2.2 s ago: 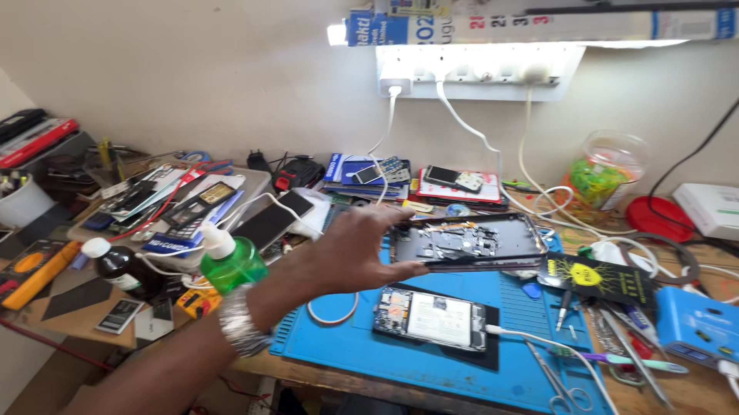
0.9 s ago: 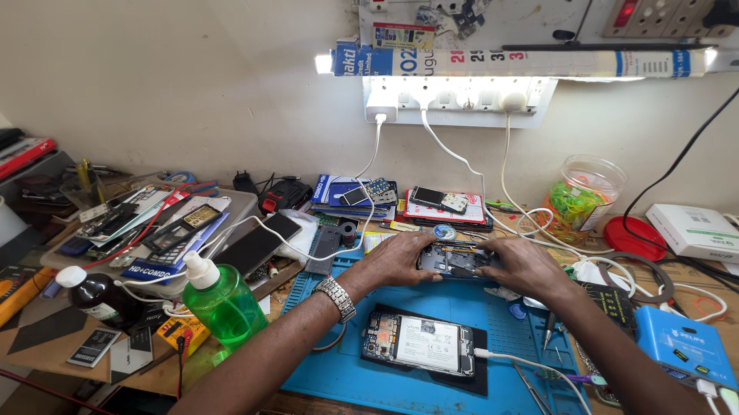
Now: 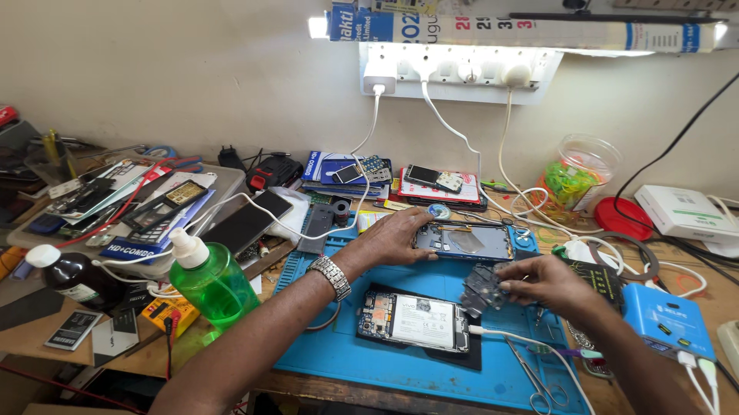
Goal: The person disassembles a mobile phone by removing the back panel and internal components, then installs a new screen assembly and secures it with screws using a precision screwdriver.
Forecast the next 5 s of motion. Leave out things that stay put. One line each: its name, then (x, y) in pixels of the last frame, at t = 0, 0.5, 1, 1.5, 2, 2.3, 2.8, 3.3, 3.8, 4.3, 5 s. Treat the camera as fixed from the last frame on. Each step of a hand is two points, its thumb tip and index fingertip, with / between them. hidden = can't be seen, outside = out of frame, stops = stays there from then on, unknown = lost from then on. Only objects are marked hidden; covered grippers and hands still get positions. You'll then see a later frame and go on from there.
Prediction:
opened smartphone with exposed battery: (413, 322) (413, 322) (413, 322) (413, 322) (413, 322) (413, 322) (413, 322) (396, 303) stops
thin black phone frame: (464, 241) (464, 240) (473, 238) (478, 235) (468, 268) (444, 290) (404, 308) (362, 271) (366, 279) (378, 286) (405, 305)
black motherboard cover plate: (485, 288) (480, 301) (480, 301) (480, 301) (480, 301) (480, 301) (480, 301) (480, 301) (479, 297) (493, 286) (492, 273)
grey phone back panel: (468, 242) (464, 241) (470, 242) (468, 267) stops
left hand: (434, 260)/(429, 215) (426, 261)/(430, 206) (423, 263)/(425, 205) (432, 227)/(419, 191) (420, 246)/(422, 226) (378, 286)/(383, 280) (337, 304)/(341, 297) (299, 302)/(301, 293) (304, 304)/(306, 294) (323, 304)/(324, 291) (361, 313)/(367, 306)
right hand: (503, 289)/(496, 278) (482, 266)/(480, 216) (495, 263)/(487, 219) (496, 266)/(492, 211) (532, 264)/(521, 248) (517, 326)/(505, 303) (508, 341)/(506, 314) (387, 343)/(375, 314) (495, 309)/(492, 293) (509, 276)/(511, 268) (403, 324)/(403, 310)

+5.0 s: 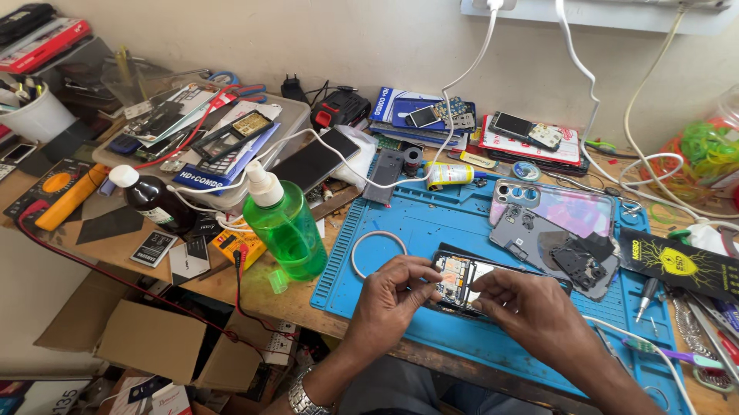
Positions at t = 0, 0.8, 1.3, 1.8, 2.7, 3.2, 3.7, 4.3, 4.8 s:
opened smartphone with exposed battery: (479, 286) (479, 286) (479, 286) (479, 286) (479, 286) (503, 290) (529, 299) (530, 297) (522, 295)
white charging cable: (641, 342) (641, 342) (641, 342) (641, 342) (641, 342) (641, 342) (592, 314) (588, 315) (578, 315)
left hand: (434, 287)/(441, 280) (419, 279)/(428, 264) (442, 295)/(450, 267) (450, 321)/(455, 260) (442, 322)/(465, 300) (448, 317)/(472, 293) (501, 352)/(521, 298) (511, 354)/(519, 305) (504, 352)/(516, 305)
right hand: (476, 303)/(476, 287) (475, 298)/(475, 292) (475, 296)/(477, 278) (472, 291)/(471, 271) (473, 293)/(471, 269) (500, 276)/(495, 252) (572, 325)/(566, 304) (574, 325)/(571, 309) (573, 325)/(573, 308)

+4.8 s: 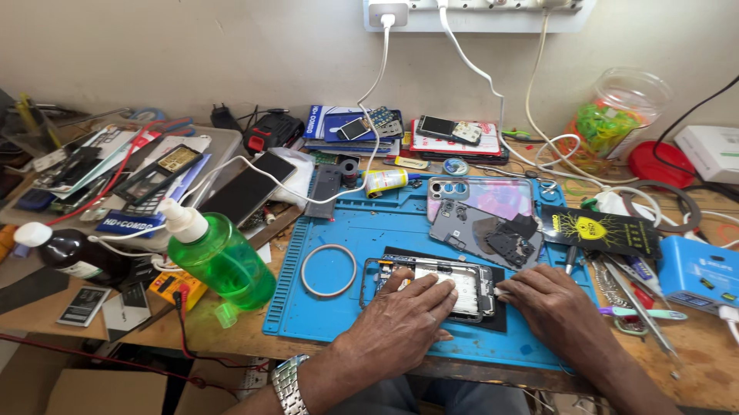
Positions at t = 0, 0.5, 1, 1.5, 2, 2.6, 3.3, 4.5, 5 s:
opened smartphone with exposed battery: (441, 285) (446, 287) (431, 286) (424, 283) (421, 281) (423, 282) (415, 281) (426, 284) (424, 287)
white charging cable: (502, 293) (655, 369) (619, 280) stops
left hand: (446, 340)/(451, 294) (445, 333)/(453, 289) (386, 317)/(382, 248) (380, 302)/(374, 244) (376, 302)/(369, 247) (375, 302)/(368, 248) (373, 301)/(367, 247) (377, 316)/(383, 252) (376, 323)/(383, 253)
right hand: (507, 302)/(505, 286) (594, 279)/(593, 264) (455, 279)/(435, 251) (422, 262)/(391, 251) (426, 265)/(390, 261) (413, 257)/(380, 252) (434, 277)/(406, 260) (506, 233)/(496, 213) (503, 242)/(494, 213)

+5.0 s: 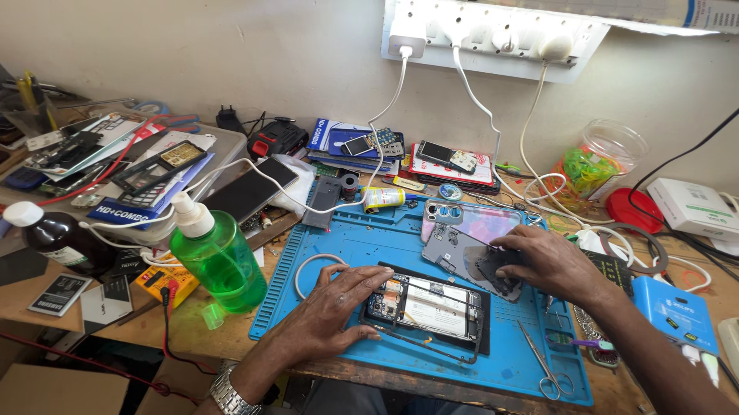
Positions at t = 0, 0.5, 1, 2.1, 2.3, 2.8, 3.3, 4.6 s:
opened smartphone with exposed battery: (425, 309) (422, 307) (418, 306) (415, 304) stops
thin black phone frame: (423, 319) (419, 320) (422, 316) (416, 309) (417, 306) (416, 307) (405, 310) (412, 304)
black motherboard cover plate: (499, 266) (503, 248) (425, 260) (393, 294) (388, 295) stops
left hand: (374, 342)/(388, 271) (374, 339)/(386, 266) (374, 334)/(385, 267) (374, 334)/(382, 265) (378, 331)/(381, 261) (378, 341)/(381, 296) (365, 356)/(369, 292) (361, 337)/(351, 274)
right hand: (501, 271)/(493, 242) (510, 252)/(508, 245) (426, 253)/(422, 243) (405, 269)/(407, 264) (423, 270)/(419, 248) (425, 343)/(410, 276) (405, 337)/(395, 290) (428, 340)/(415, 278)

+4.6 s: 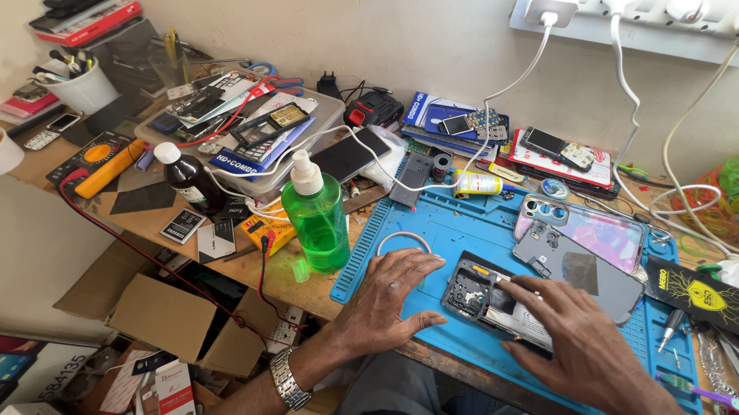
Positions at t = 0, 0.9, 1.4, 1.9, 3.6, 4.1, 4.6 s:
opened smartphone with exposed battery: (499, 304) (515, 298) (513, 303) (514, 331) hidden hidden hidden
thin black phone frame: (499, 304) (515, 298) (513, 303) (514, 331) hidden hidden hidden
black motherboard cover plate: (473, 293) (490, 278) (494, 278) (500, 289) hidden hidden hidden
left hand: (444, 326)/(442, 260) (451, 309)/(440, 273) (458, 282)/(477, 276) (464, 272)/(486, 280) unknown
right hand: (511, 346)/(507, 278) (519, 341)/(527, 255) (511, 346)/(544, 276) (544, 314)/(527, 306) (509, 270)/(498, 270) unknown

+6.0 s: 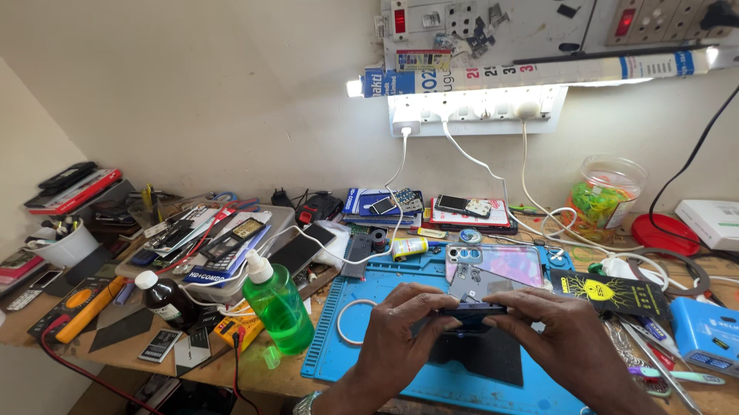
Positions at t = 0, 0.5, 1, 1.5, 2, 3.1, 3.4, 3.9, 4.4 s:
opened smartphone with exposed battery: (471, 315) (469, 308) (448, 306) (452, 318) (449, 320) (499, 326) (499, 325) (497, 310) (474, 299)
thin black phone frame: (471, 311) (469, 303) (447, 303) (452, 313) (449, 315) (499, 321) (499, 322) (497, 307) (474, 293)
left hand: (456, 324)/(452, 296) (454, 298)/(455, 285) (429, 310)/(431, 293) (433, 310)/(434, 300) (442, 314)/(446, 301) (493, 320)/(491, 313) (495, 321)/(494, 310) (484, 310)/(488, 292) (455, 292)/(454, 278)
right hand: (494, 323)/(489, 293) (492, 307)/(489, 284) (468, 317)/(467, 298) (466, 327)/(467, 303) (460, 324)/(458, 304) (509, 331)/(510, 313) (521, 337)/(520, 318) (513, 320)/(511, 296) (493, 305)/(491, 268)

